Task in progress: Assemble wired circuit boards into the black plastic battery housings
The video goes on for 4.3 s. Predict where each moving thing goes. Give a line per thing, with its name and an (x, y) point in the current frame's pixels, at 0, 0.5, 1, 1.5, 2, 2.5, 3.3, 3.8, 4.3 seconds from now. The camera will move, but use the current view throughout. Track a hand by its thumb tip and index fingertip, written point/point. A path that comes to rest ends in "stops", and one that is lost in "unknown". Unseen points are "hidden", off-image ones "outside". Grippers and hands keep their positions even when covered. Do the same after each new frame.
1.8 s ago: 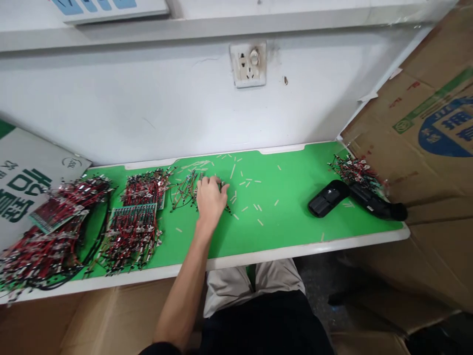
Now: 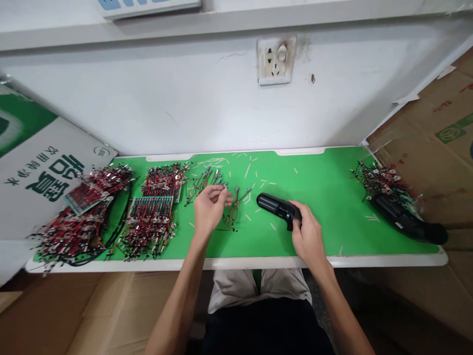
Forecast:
small circuit board with red and black wires: (225, 194) (232, 198) (279, 228) (206, 187) hidden hidden hidden hidden hidden
left hand: (232, 189)/(225, 190) (239, 192)/(233, 193) (286, 229)/(288, 229) (208, 176)/(205, 180) (270, 219)/(282, 215) (279, 218)/(281, 213) (280, 218)/(280, 213) (280, 214)/(282, 198) (278, 213)/(283, 198)

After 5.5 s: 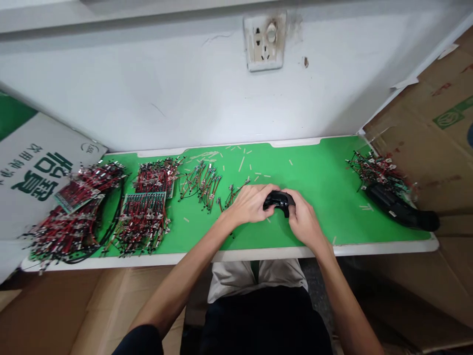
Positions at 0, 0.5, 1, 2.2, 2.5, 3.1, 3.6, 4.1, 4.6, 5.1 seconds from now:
black plastic battery housing: (400, 208) (400, 208) (400, 208) (282, 200) stops
left hand: (275, 208)/(281, 192) (248, 185)/(244, 181) (231, 156)/(235, 161) (277, 209)/(281, 205) (277, 209)/(280, 206) (278, 208)/(280, 203) stops

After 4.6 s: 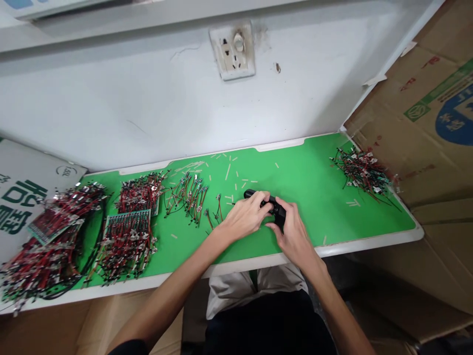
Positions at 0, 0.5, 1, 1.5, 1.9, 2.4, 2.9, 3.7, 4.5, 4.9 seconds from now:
small circuit board with red and black wires: hidden hidden hidden hidden hidden hidden hidden hidden (247, 208) (238, 203)
left hand: (266, 212)/(269, 208) (268, 212)/(271, 206) (267, 208)/(270, 204) (267, 207)/(272, 205) (267, 208)/(270, 206) (268, 207)/(271, 205) (265, 206)/(268, 207) (278, 183)/(276, 178) (246, 211)/(251, 206) (259, 216)/(265, 214)
right hand: (270, 222)/(277, 200) (271, 221)/(277, 198) (270, 221)/(276, 199) (270, 221)/(277, 200) (271, 220)/(278, 197) (273, 220)/(276, 198) (277, 222)/(274, 199) (276, 215)/(283, 194) (277, 216)/(278, 192) (279, 214)/(277, 189)

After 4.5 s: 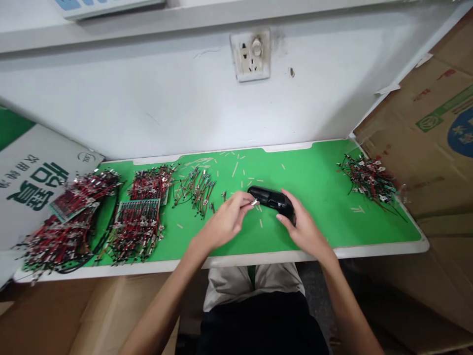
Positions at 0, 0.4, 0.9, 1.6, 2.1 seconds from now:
small circuit board with red and black wires: (251, 204) (243, 199) hidden hidden hidden
left hand: (250, 207)/(256, 203) (262, 213)/(268, 212) (264, 211)/(277, 208) (269, 207)/(276, 206) (269, 207)/(278, 193)

